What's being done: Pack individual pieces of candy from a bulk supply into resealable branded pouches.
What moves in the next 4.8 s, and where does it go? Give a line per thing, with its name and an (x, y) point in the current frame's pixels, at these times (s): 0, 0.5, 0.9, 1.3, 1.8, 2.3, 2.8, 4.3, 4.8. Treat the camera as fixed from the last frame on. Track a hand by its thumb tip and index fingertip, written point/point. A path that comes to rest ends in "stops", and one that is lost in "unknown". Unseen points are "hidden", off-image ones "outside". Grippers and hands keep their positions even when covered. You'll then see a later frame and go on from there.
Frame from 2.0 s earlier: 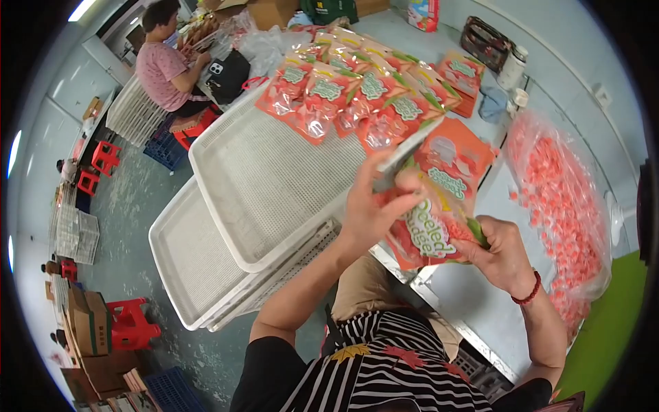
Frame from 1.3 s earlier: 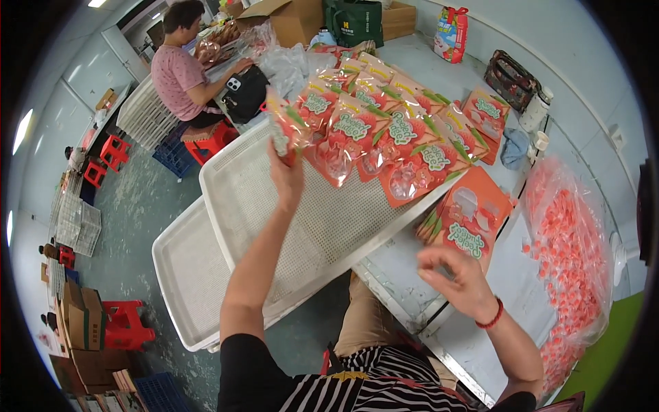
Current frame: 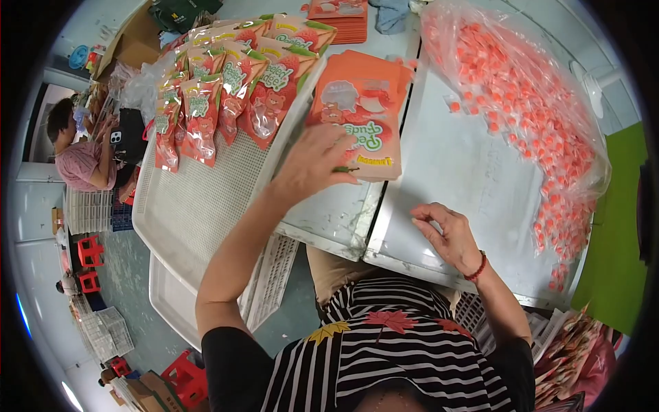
orange candy pouch: (360, 118) (363, 121) (383, 119) (411, 128) (437, 161) (439, 175) (448, 183) (396, 231) (380, 212)
handful of wrapped orange candies: hidden hidden hidden hidden hidden hidden hidden (488, 111) (474, 182)
left hand: (348, 173)/(353, 138) (348, 165)/(345, 161) (394, 183)/(379, 173) (425, 199)/(418, 196) (435, 196)/(428, 193) (465, 218)/(477, 201) (472, 239)/(493, 223) (390, 240)/(383, 201) (379, 221)/(356, 179)
right hand: (419, 224)/(417, 212) (425, 240)/(425, 229) (406, 182)/(400, 174) (426, 198)/(422, 187) (458, 202)/(448, 206) (455, 216)/(453, 220) (481, 224)/(468, 211) (469, 113)/(484, 98) (520, 177)/(512, 164)

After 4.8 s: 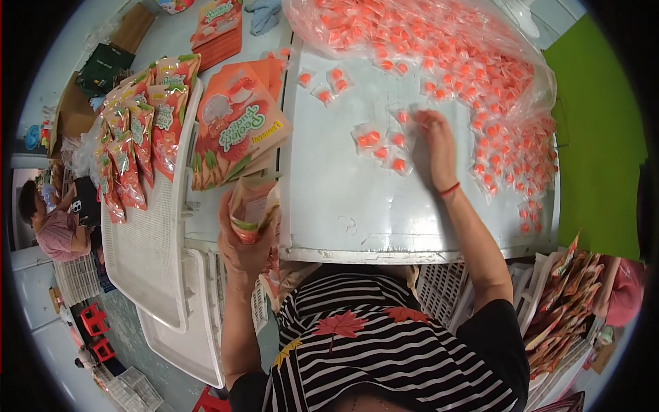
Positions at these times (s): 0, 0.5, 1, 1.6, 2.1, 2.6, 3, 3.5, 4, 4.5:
orange candy pouch: (254, 211) (250, 216) (240, 211) (230, 205) (222, 216) (224, 218) (214, 224) (216, 222) (242, 212) (272, 200)
handful of wrapped orange candies: (327, 85) (327, 85) (327, 85) (327, 85) (327, 85) (327, 85) (327, 85) (327, 85) (335, 86) (380, 131)
handful of wrapped orange candies: (384, 146) (383, 149) (314, 187) (330, 179) stops
left hand: (273, 219)/(230, 188) (267, 223)/(223, 196) (255, 221)/(212, 194) (248, 216)/(203, 190) (243, 221)/(195, 199) (245, 221)/(197, 202) (237, 226)/(189, 210) (235, 225)/(191, 207) unknown
right hand: (436, 122)/(424, 112) (403, 123)/(406, 104) (294, 195)/(294, 168) (413, 94)/(415, 83) (441, 87)/(438, 81) (328, 163)/(331, 145) (375, 72)/(382, 58) (381, 90)/(384, 79) (319, 104)/(324, 80) (367, 133)/(368, 126)

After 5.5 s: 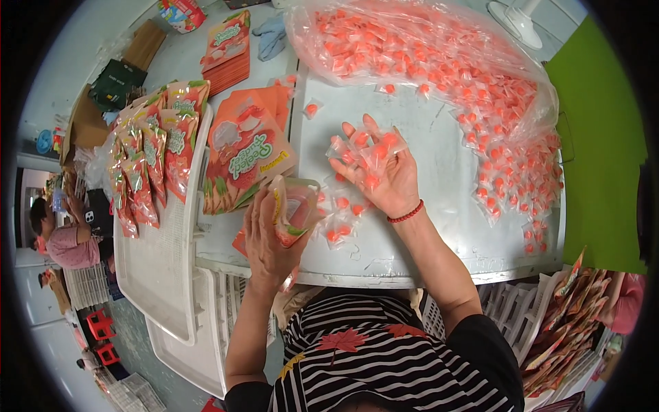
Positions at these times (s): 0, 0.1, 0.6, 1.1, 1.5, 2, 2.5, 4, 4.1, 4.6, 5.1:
orange candy pouch: (291, 211) (290, 210) (287, 206) (284, 208) (303, 214) (307, 209) (296, 212) (223, 245) (222, 246) (254, 238) (285, 211)
handful of wrapped orange candies: (368, 154) (378, 147) (399, 136) (384, 158) (380, 159) (342, 169) hidden hidden hidden hidden hidden
handful of wrapped orange candies: (340, 209) (340, 209) (340, 209) (340, 209) (340, 209) (340, 209) (340, 209) (329, 210) (327, 210) (325, 204) (344, 167)
left hand: (305, 228)/(271, 193) (304, 228)/(270, 191) (301, 222)/(265, 184) (298, 225)/(262, 189) (320, 225)/(292, 189) (337, 218)/(311, 177) (336, 218)/(303, 178) (260, 253)/(188, 242) (257, 254)/(186, 244) (282, 243)/(228, 222) (322, 225)/(266, 189)
right hand: (394, 131)/(366, 117) (404, 125)/(379, 112) (438, 121)/(399, 105) (408, 131)/(381, 117) (404, 134)/(381, 123) (343, 142)/(339, 147) (299, 139)/(318, 146) (340, 205)/(349, 170) (342, 211)/(351, 170) (331, 221)/(331, 192) (344, 138)/(337, 142)

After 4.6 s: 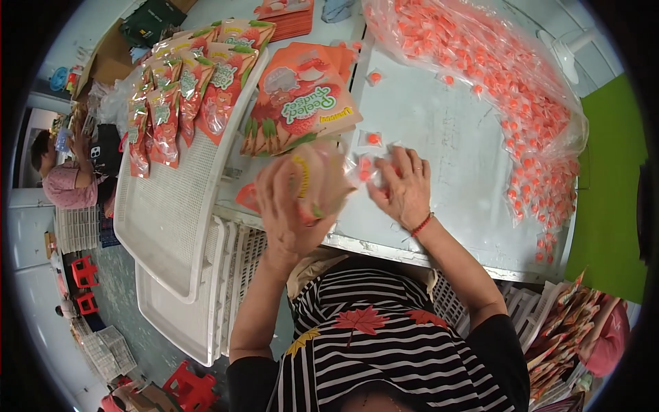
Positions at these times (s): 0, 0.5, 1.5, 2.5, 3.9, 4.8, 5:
orange candy pouch: (307, 185) (345, 164) (349, 166) (337, 162) (311, 171) (350, 156) (343, 161)
handful of wrapped orange candies: (373, 170) (427, 131) (394, 165) hidden hidden hidden hidden
left hand: (330, 198)/(289, 159) (374, 188)/(337, 135) (386, 181)/(369, 135) (378, 170)/(352, 121) (346, 187)/(278, 144) (392, 175)/(351, 123) (394, 175)/(343, 123)
right hand: (373, 189)/(380, 160) (429, 105)/(419, 108) (387, 177)/(372, 165) (359, 136)/(356, 111) (366, 159)/(370, 154) (373, 122)/(375, 114) (345, 114)/(353, 110)

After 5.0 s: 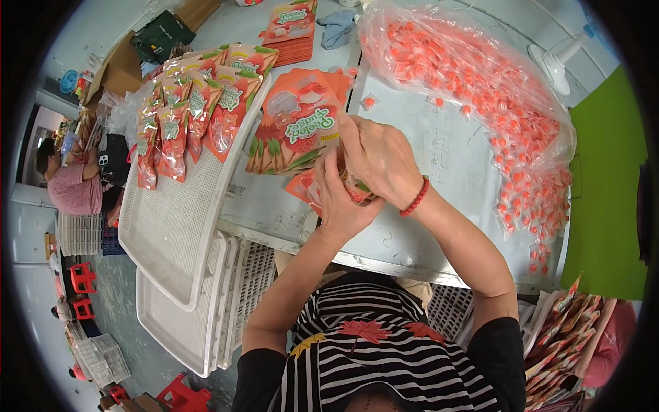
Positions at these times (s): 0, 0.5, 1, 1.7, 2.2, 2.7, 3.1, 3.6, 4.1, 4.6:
orange candy pouch: (338, 180) (353, 179) (374, 197) (354, 201) (328, 209) (337, 212) (339, 223) (332, 232) (283, 229) (169, 168)
left hand: (386, 194)/(338, 146) (394, 194)/(333, 131) (347, 147)/(355, 155) (338, 174)/(346, 169) (310, 173)/(326, 167) (316, 185)/(326, 174) (320, 188)/(328, 178) (318, 200)/(323, 192) (258, 193)/(269, 187) (156, 162)/(144, 152)
right hand: (338, 138)/(347, 134) (340, 135)/(355, 144) (340, 158)/(358, 155) (383, 219)/(390, 206) (364, 232)/(363, 206) (365, 194)/(367, 161) (352, 208)/(361, 197) (338, 217)/(358, 207) (333, 231)/(343, 216) (206, 145)/(217, 141)

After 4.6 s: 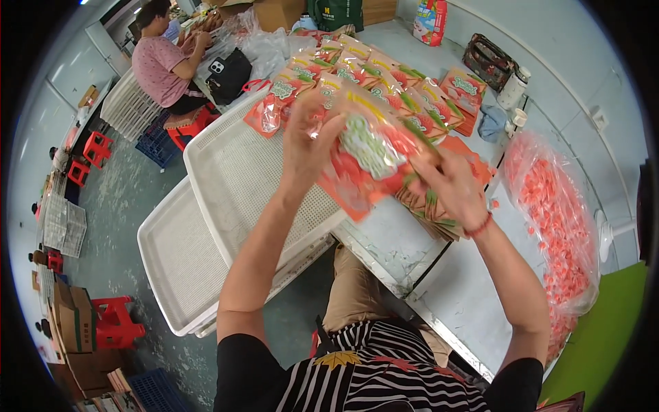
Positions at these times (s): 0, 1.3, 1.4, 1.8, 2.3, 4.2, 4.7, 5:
orange candy pouch: (369, 149) (393, 134) stops
orange candy pouch: (463, 165) (463, 165) (463, 165) (459, 185) (476, 210) (449, 284) (498, 278) (481, 267)
left hand: (348, 128)/(337, 107) (410, 176)/(408, 157) (444, 206)/(450, 188) (450, 217)/(455, 210) (469, 247)/(464, 242) (466, 320)/(494, 306) (489, 293)/(523, 260) (473, 283)/(503, 245)
right hand: (415, 161)/(414, 161) (449, 287)/(450, 278) (450, 285)/(449, 279) (449, 281)/(446, 277) (476, 253)/(466, 258) (449, 294)/(447, 278) (541, 292)/(552, 288) (530, 270)/(545, 267)

